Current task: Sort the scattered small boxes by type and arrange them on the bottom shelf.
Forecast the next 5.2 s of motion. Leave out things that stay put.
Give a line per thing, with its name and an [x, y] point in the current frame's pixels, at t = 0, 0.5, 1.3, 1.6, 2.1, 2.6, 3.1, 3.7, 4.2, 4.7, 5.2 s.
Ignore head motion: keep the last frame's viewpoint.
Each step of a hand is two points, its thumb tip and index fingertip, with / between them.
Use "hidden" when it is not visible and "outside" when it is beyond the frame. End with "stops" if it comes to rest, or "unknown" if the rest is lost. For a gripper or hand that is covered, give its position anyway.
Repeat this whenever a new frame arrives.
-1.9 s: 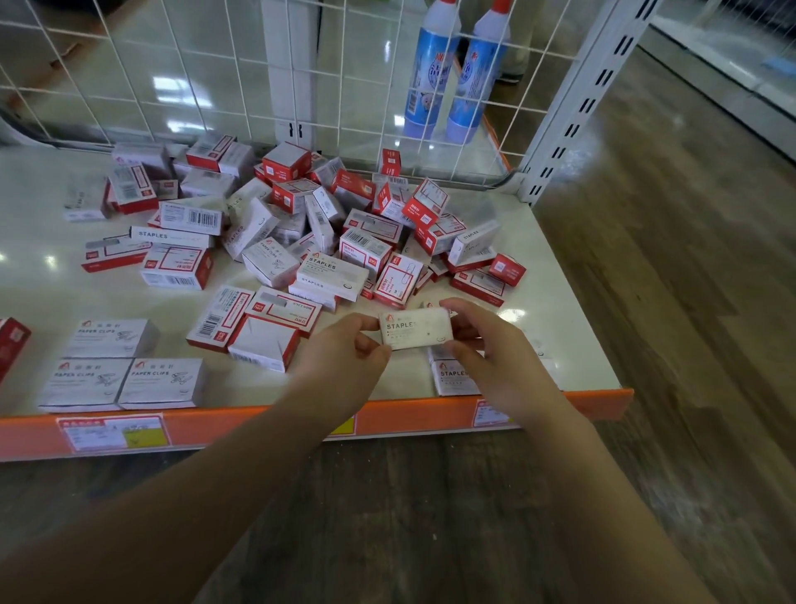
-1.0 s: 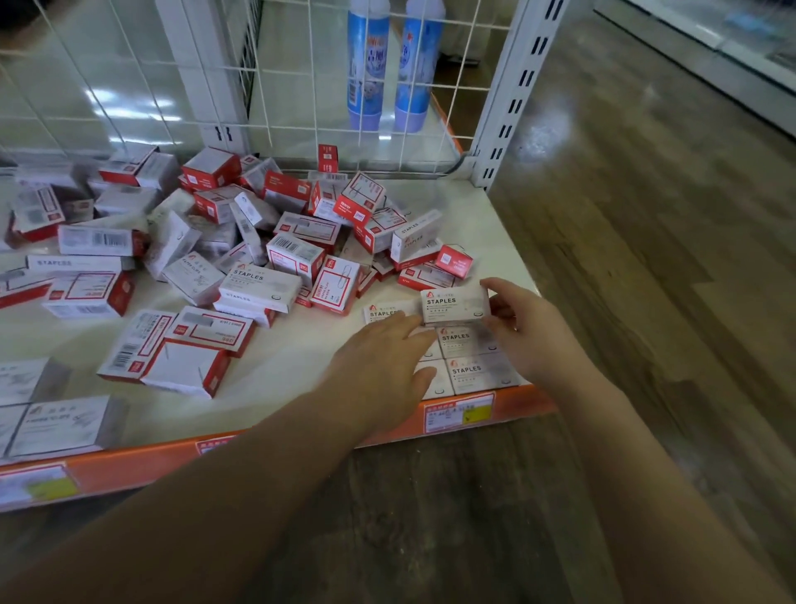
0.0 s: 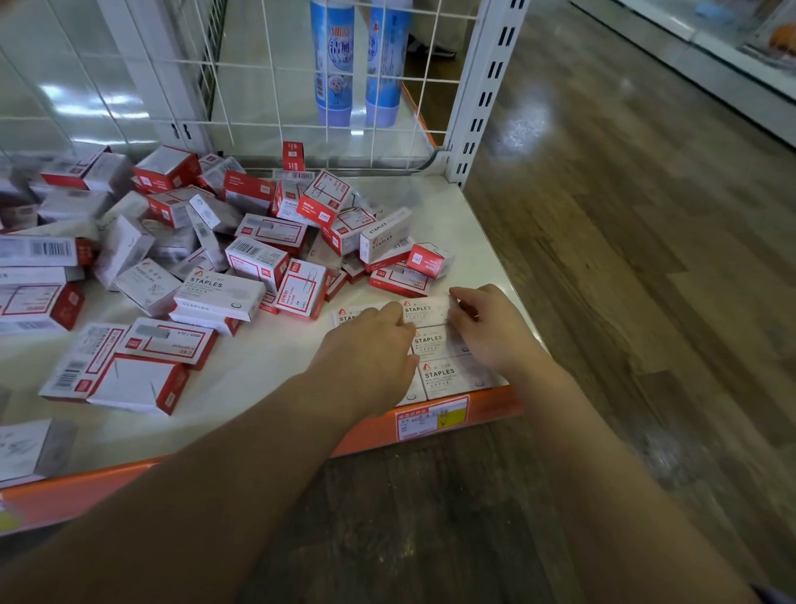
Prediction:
small red and white box: [428, 259] [428, 259] [433, 256] [415, 247] [300, 310] [235, 339] [192, 326] [179, 370] [163, 369] [161, 375] [75, 364]
left hand: [428, 338]/[424, 306] [404, 329]/[404, 291] [377, 325]/[387, 290] [347, 326]/[360, 289] [255, 331]/[261, 283] [203, 339]/[217, 312] [155, 306]/[153, 315] [123, 335]/[153, 319] [139, 373]/[155, 344] [130, 386]/[151, 340] [10, 371]/[38, 337]
right hand: [451, 300]/[447, 288] [454, 293]/[462, 265] [440, 263]/[444, 245] [424, 257]/[429, 236] [314, 302]/[318, 283] [245, 339]/[247, 301] [212, 359]/[205, 343] [206, 345]/[192, 347] [180, 393]/[171, 332] [177, 399]/[177, 337] [112, 388]/[108, 340]

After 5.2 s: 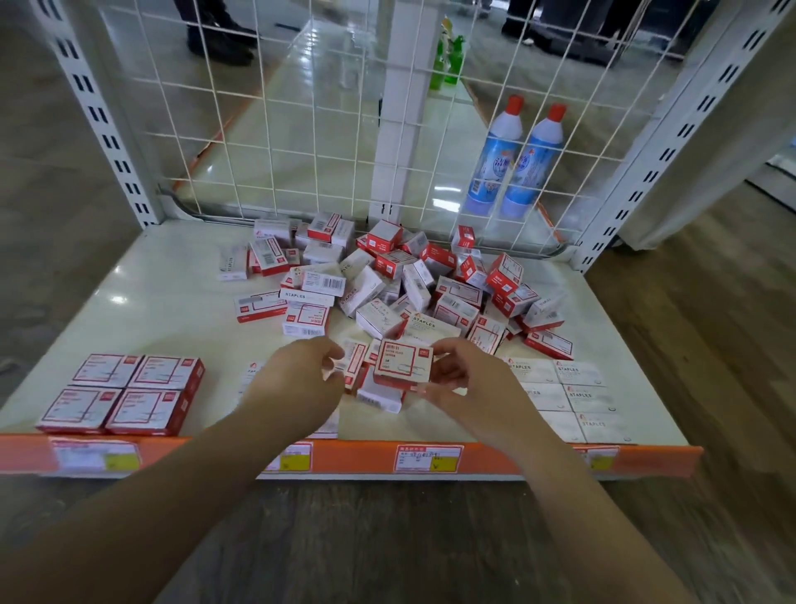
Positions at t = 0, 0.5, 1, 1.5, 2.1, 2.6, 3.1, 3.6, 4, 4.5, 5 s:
small red and white box: [403, 364] [318, 339] [237, 328] [198, 323] [157, 338] [140, 339] [135, 339] stops
left hand: [340, 361]/[344, 342] [222, 367]/[223, 349] [162, 371]/[178, 346] [158, 357]/[178, 345] [152, 370]/[175, 338] [151, 372]/[175, 337] [152, 373]/[175, 337] [154, 378]/[173, 341] [198, 372]/[217, 343] [279, 383]/[288, 352] [290, 349]/[291, 328]
right hand: [411, 383]/[422, 353] [326, 355]/[335, 328] [246, 340]/[259, 311] [202, 327]/[219, 304] [171, 330]/[175, 317] [148, 336]/[159, 328] [142, 336]/[154, 326] [151, 330]/[160, 323] [213, 323]/[214, 314] [306, 322]/[305, 313] [335, 296]/[341, 274]

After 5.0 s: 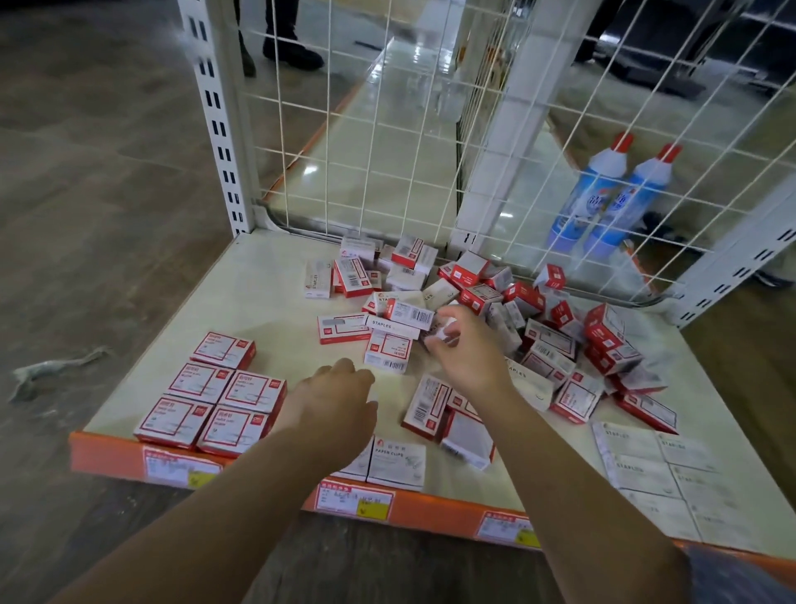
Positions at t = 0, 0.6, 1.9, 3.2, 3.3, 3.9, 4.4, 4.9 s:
small red and white box: [409, 314] [410, 316] [409, 397] [410, 382] [409, 385] [423, 391] [395, 386] [328, 366]
left hand: [381, 386]/[379, 361] [377, 373]/[376, 352] [393, 371]/[393, 345] [382, 376]/[385, 365] [386, 382]/[388, 367] [390, 388]/[388, 360] [349, 391]/[349, 354] [247, 388]/[257, 355]
right hand: [427, 332]/[433, 309] [418, 322]/[421, 303] [421, 376]/[405, 363] [420, 411]/[428, 371] [428, 413]/[423, 369] [426, 417]/[436, 372] [403, 410]/[414, 369] [333, 384]/[349, 350]

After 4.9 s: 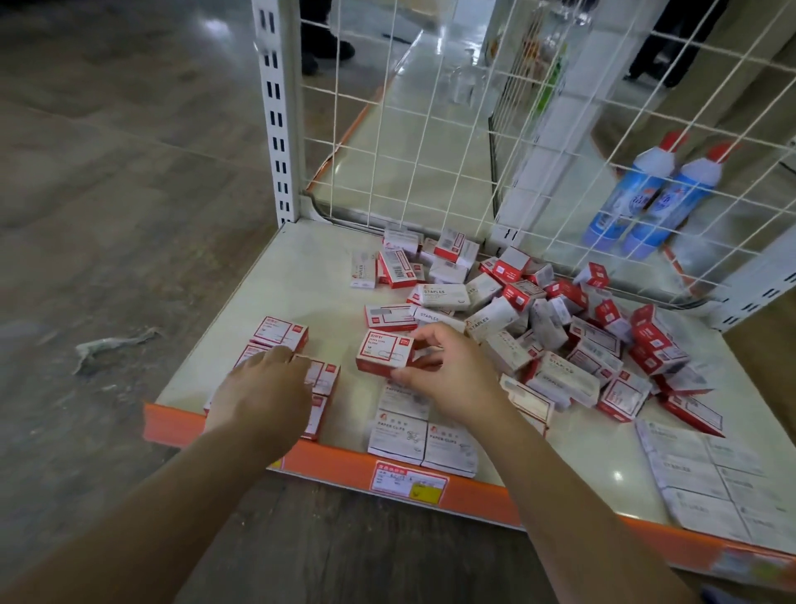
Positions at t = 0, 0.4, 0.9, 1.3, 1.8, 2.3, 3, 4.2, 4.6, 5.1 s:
small red and white box: [384, 352] [353, 334] [344, 336] [327, 342] stops
white staples box: [438, 319] [438, 319] [438, 319] [438, 319] [438, 319] [438, 319] [438, 320] [442, 311] [450, 324] [465, 373]
left hand: [307, 370]/[313, 340] [305, 359]/[315, 336] [303, 359]/[314, 339] [301, 361]/[315, 342] [303, 361]/[317, 343] [313, 356]/[318, 335] [431, 383]/[433, 365] [416, 359]/[416, 335] [409, 357]/[407, 326] [438, 366]/[443, 363]
right hand: [389, 370]/[403, 338] [353, 342]/[367, 315] [348, 333]/[353, 314] [335, 344]/[328, 319] [336, 346]/[325, 322] [370, 333]/[357, 315] [454, 343]/[449, 326] [464, 317]/[461, 310] [479, 326]/[470, 319] [499, 362]/[483, 363]

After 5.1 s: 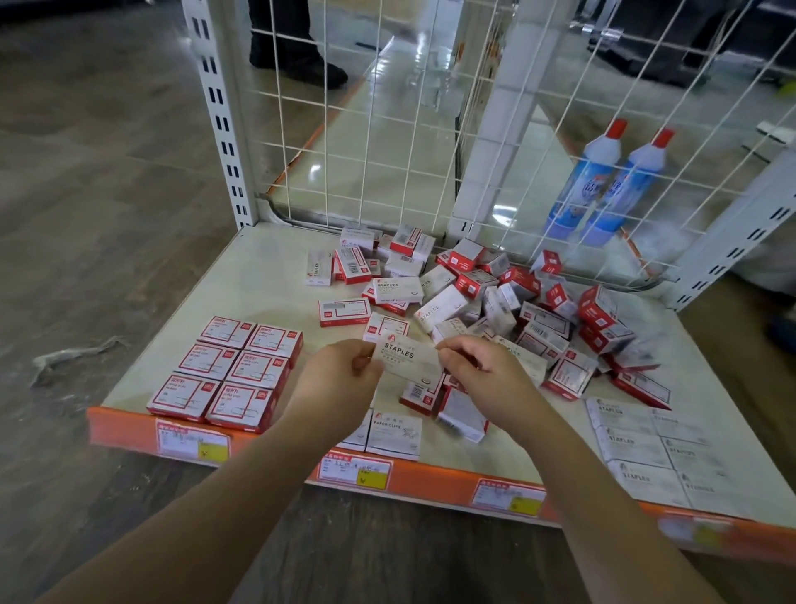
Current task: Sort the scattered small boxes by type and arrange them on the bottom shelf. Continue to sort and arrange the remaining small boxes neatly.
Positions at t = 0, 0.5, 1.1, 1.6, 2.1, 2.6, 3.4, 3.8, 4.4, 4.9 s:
white staples box: [408, 359] [418, 366] [431, 372] [441, 384] [512, 411] [540, 455] [634, 431] [652, 402] [636, 388] [631, 372]
left hand: [380, 353]/[387, 350] [386, 364]/[392, 351] [401, 372]/[403, 359] [407, 389]/[405, 372] [445, 406]/[447, 377] [482, 436]/[488, 402] [574, 447]/[573, 412] [596, 436]/[599, 400] [598, 431]/[606, 373] [603, 414]/[600, 360]
right hand: [438, 346]/[425, 348] [441, 382]/[439, 348] [451, 400]/[443, 355] [464, 404]/[453, 359] [529, 437]/[525, 395] [558, 470]/[550, 422] [650, 444]/[650, 409] [670, 412]/[663, 383] [644, 394]/[633, 375] [642, 379]/[631, 362]

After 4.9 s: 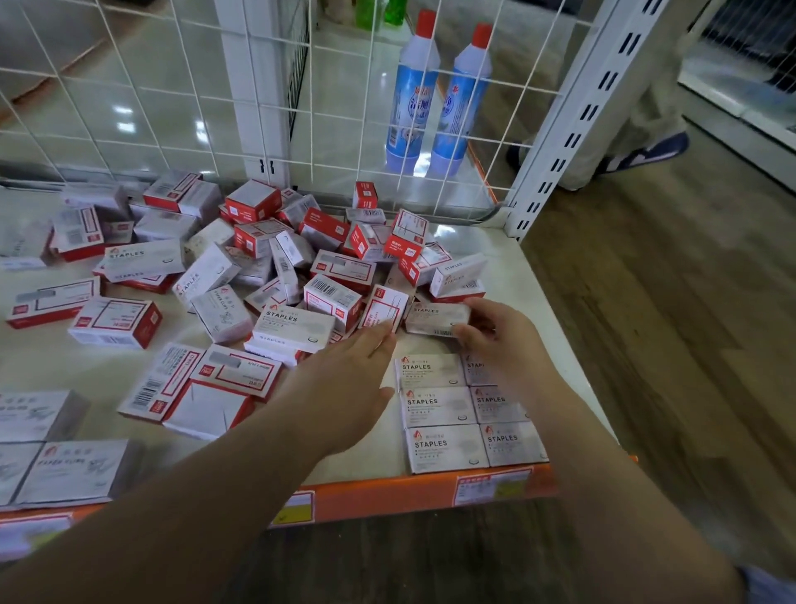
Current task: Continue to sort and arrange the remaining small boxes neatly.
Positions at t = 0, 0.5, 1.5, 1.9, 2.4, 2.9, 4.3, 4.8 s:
white staples box: [437, 319] [431, 334] [423, 338] stops
left hand: [400, 376]/[400, 311] [422, 368]/[418, 320] [420, 376]/[412, 336] [421, 376]/[415, 337] [417, 381]/[410, 340] [410, 395]/[406, 369] [420, 385]/[411, 356] [419, 368]/[407, 327]
right hand: [453, 324]/[446, 305] [451, 338]/[438, 309] [452, 330]/[433, 308] [441, 336]/[432, 311] [465, 330]/[450, 316] [482, 359]/[478, 344] [479, 357]/[473, 336] [452, 341]/[434, 313]

